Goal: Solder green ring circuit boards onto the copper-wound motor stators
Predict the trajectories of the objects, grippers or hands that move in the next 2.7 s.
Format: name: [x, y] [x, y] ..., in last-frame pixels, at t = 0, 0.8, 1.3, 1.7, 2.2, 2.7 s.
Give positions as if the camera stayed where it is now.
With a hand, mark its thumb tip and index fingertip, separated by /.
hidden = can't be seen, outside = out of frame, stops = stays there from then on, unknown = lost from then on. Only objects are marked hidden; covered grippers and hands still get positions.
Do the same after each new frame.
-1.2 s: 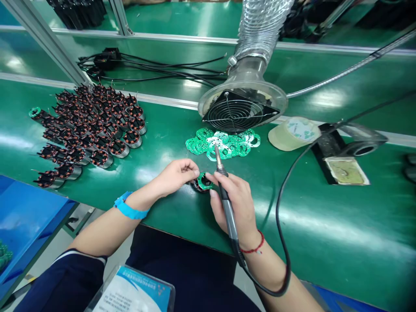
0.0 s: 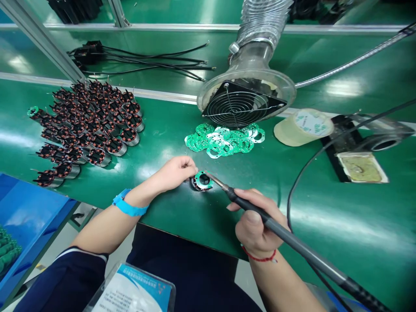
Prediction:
soldering iron: [263, 217] [256, 216] [233, 194] [226, 193] [219, 200] [221, 196]
copper-wound stator with green ring board: [202, 182] [200, 182] [200, 181] [199, 181] [207, 182] [218, 178]
left hand: [197, 171]/[193, 174] [192, 173]/[190, 175] [192, 173]/[190, 176] [199, 194]/[202, 172] [199, 186]/[209, 174] [207, 192]/[210, 168]
right hand: [244, 209]/[232, 192] [232, 205]/[225, 192] [212, 186]/[220, 166] [207, 185]/[218, 167] [205, 185]/[209, 169] [208, 183]/[217, 166]

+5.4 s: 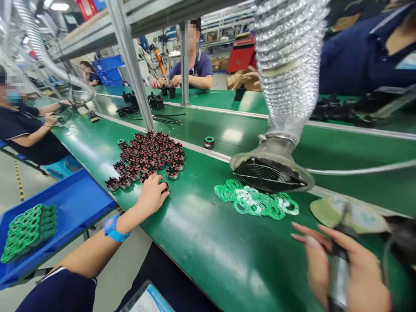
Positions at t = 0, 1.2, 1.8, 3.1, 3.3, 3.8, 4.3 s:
soldering iron: hidden [251, 234] [272, 270] [280, 292] [290, 293] [277, 292] [289, 281]
copper-wound motor stator: [163, 187] [217, 210] [218, 215] [223, 219] stops
left hand: [166, 191]/[166, 191] [218, 220]/[223, 204] [217, 221]/[231, 212] [222, 226]/[234, 217] stops

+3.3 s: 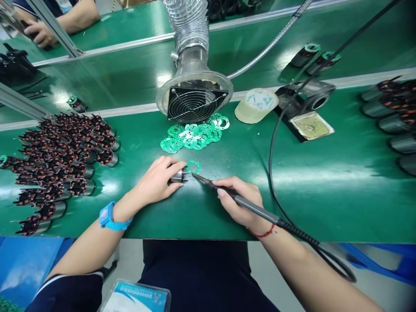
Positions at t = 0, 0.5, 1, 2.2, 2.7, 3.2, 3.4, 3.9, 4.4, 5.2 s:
soldering iron: [242, 201] [234, 209] [238, 192] [205, 188] [216, 181] [201, 167] [187, 170] [200, 177] [209, 175] [192, 177]
copper-wound motor stator: [179, 176] [179, 176] [178, 176] [186, 178] [190, 178] [185, 169] [182, 167] [184, 170] [186, 170] [178, 174]
green ring circuit board: [194, 167] [194, 167] [194, 167] [201, 184] [205, 176] [196, 161] [186, 163] [188, 168] [188, 168] [183, 171]
left hand: [180, 183]/[186, 167] [180, 182]/[186, 166] [180, 182]/[186, 165] [176, 182]/[174, 187] [182, 186]/[178, 181] [173, 171]/[181, 160] [178, 172]/[181, 163] [189, 177]/[189, 162] [190, 171]/[194, 162] [173, 174]/[172, 173]
right hand: [219, 189]/[212, 188] [216, 194]/[209, 192] [219, 178]/[213, 161] [191, 190]/[194, 169] [194, 184]/[203, 163] [191, 167]/[185, 150] [184, 167]/[174, 155] [194, 176]/[183, 159] [196, 173]/[196, 157] [177, 178]/[178, 158]

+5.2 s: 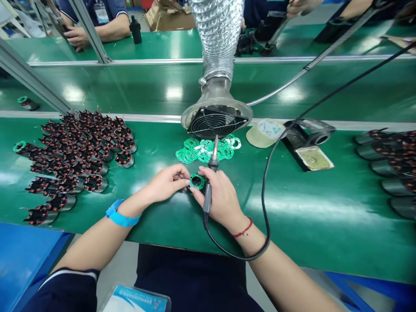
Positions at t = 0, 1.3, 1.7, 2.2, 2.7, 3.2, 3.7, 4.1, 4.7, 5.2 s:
soldering iron: [209, 189] [247, 209] [208, 197] [210, 191] [214, 199] [246, 205] [223, 196] [212, 189] [209, 198] [231, 199]
right hand: [193, 187]/[198, 168] [224, 200]/[215, 192] [198, 191]/[192, 172] [195, 188]/[196, 168] [202, 188]/[196, 173] [221, 196]/[214, 189] [208, 187]/[205, 171] [200, 187]/[198, 167] [196, 192]/[191, 174] [212, 191]/[210, 176]

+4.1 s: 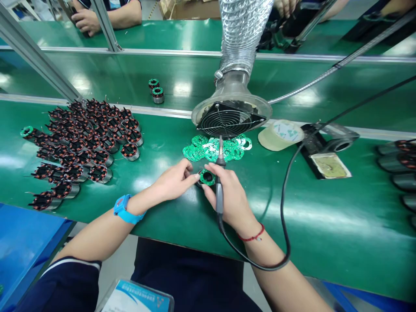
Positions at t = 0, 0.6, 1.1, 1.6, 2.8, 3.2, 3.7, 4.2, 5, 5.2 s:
soldering iron: [220, 189] [216, 198] [242, 201] [256, 211] [225, 191] [224, 188] [250, 187] [294, 164] [329, 169] [330, 174]
copper-wound motor stator: [206, 179] [201, 184] [201, 183] [201, 184] [203, 181] [206, 177] [199, 178] [161, 136] [169, 102] [169, 102]
green ring circuit board: [207, 177] [201, 183] [202, 181] [202, 181] [204, 179] [208, 176] [201, 176] [159, 134] [168, 98] [168, 98]
left hand: [196, 177]/[193, 176] [197, 177]/[196, 179] [191, 176]/[191, 178] [192, 176]/[192, 178] [206, 191]/[208, 176] [202, 186]/[204, 169] [201, 188]/[207, 162] [181, 140]/[170, 127] [165, 105]/[159, 100] [141, 135]/[136, 136]
right hand: [206, 185]/[206, 164] [203, 190]/[200, 172] [220, 191]/[219, 175] [229, 199]/[222, 191] [210, 185]/[216, 170] [205, 183]/[214, 167] [234, 174]/[240, 158] [282, 150]/[292, 135] [316, 155]/[307, 139] [319, 159]/[307, 140]

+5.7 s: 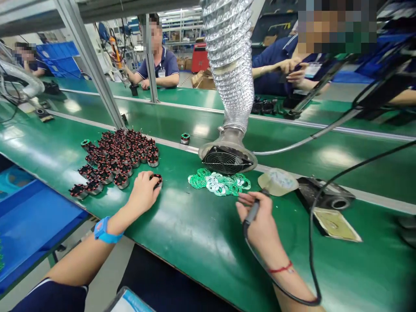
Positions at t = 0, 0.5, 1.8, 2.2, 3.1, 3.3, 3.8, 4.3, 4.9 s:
soldering iron: [252, 211] [227, 210] [247, 243] [247, 242] [239, 241] [230, 237] [231, 250] [232, 258] [234, 261]
copper-wound motor stator: [156, 181] [187, 205] [192, 200] [194, 201] [193, 200] [191, 199] [191, 205] stops
small bunch of green ring circuit boards: hidden [214, 198] [213, 206] stops
left hand: [159, 188]/[160, 183] [178, 211]/[183, 194] [190, 206]/[201, 197] [190, 205]/[202, 198] [191, 206]/[201, 198] [192, 208]/[197, 195] [188, 209]/[198, 203] stops
right hand: [238, 202]/[248, 196] [218, 210]/[217, 199] [227, 228]/[225, 223] [227, 228]/[226, 222] [223, 223]/[224, 209] [218, 220]/[216, 209] [215, 233]/[212, 227] [215, 238]/[211, 233] [217, 241]/[218, 230]

